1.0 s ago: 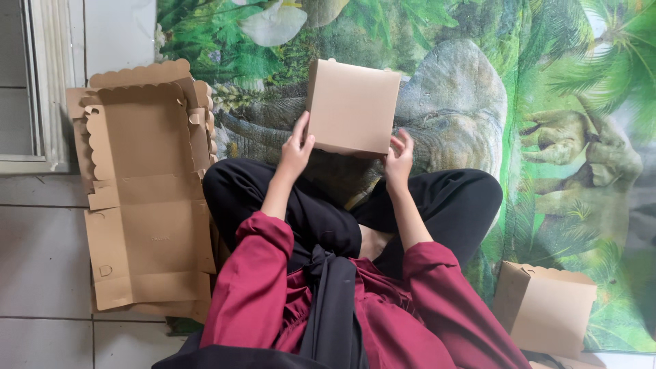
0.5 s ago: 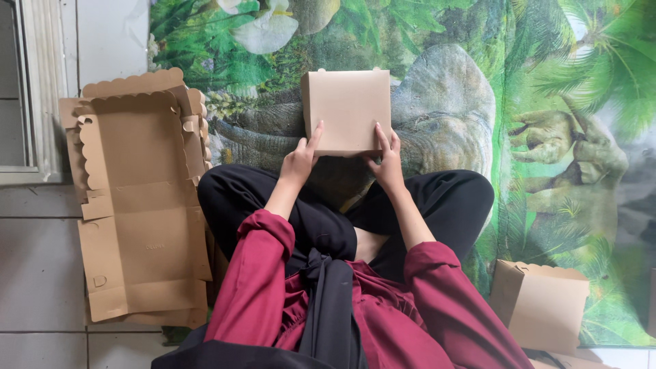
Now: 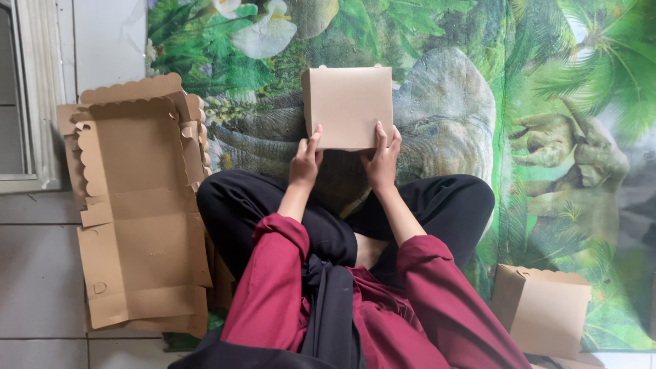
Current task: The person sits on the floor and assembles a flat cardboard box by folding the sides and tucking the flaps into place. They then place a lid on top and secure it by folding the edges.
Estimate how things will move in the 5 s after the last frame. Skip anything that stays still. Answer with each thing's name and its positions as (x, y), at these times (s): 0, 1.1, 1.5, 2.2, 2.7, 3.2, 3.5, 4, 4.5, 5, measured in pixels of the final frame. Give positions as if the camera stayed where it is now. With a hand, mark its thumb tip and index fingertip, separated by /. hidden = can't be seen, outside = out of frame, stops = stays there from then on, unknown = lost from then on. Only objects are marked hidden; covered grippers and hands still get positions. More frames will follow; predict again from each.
left hand: (320, 150)/(320, 128) (331, 160)/(318, 137) (323, 146)/(299, 134) (316, 139)/(319, 145) (320, 149)/(319, 149) (318, 151)/(319, 152) (322, 151)/(322, 153) (328, 145)/(323, 149) (325, 154)/(324, 152) (323, 157)/(324, 153)
right hand: (361, 155)/(379, 122) (361, 154)/(379, 125) (359, 152)/(377, 126) (361, 146)/(381, 124) (365, 142)/(382, 123) (345, 148)/(337, 133) (326, 160)/(321, 133) stops

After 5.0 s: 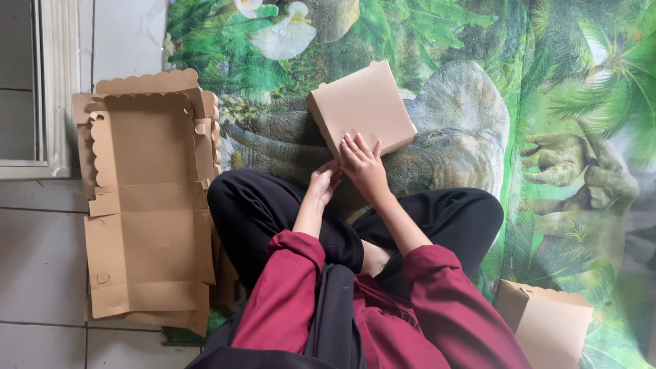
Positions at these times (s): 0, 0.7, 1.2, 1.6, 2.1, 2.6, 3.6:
folded brown cardboard box: (363, 113) (371, 118) (368, 120) (369, 121) (368, 119) (356, 130) outside
left hand: (338, 165)/(338, 160) (365, 170)/(362, 167) (361, 177)/(356, 174) (361, 174)/(352, 173) (360, 162)/(341, 155) (318, 152)/(313, 155) (316, 158)/(321, 153)
right hand: (341, 170)/(341, 142) (368, 182)/(366, 153) (366, 182)/(364, 154) (367, 180)/(365, 156) (416, 122)/(420, 112) (380, 164)/(385, 167) (642, 303)/(635, 315)

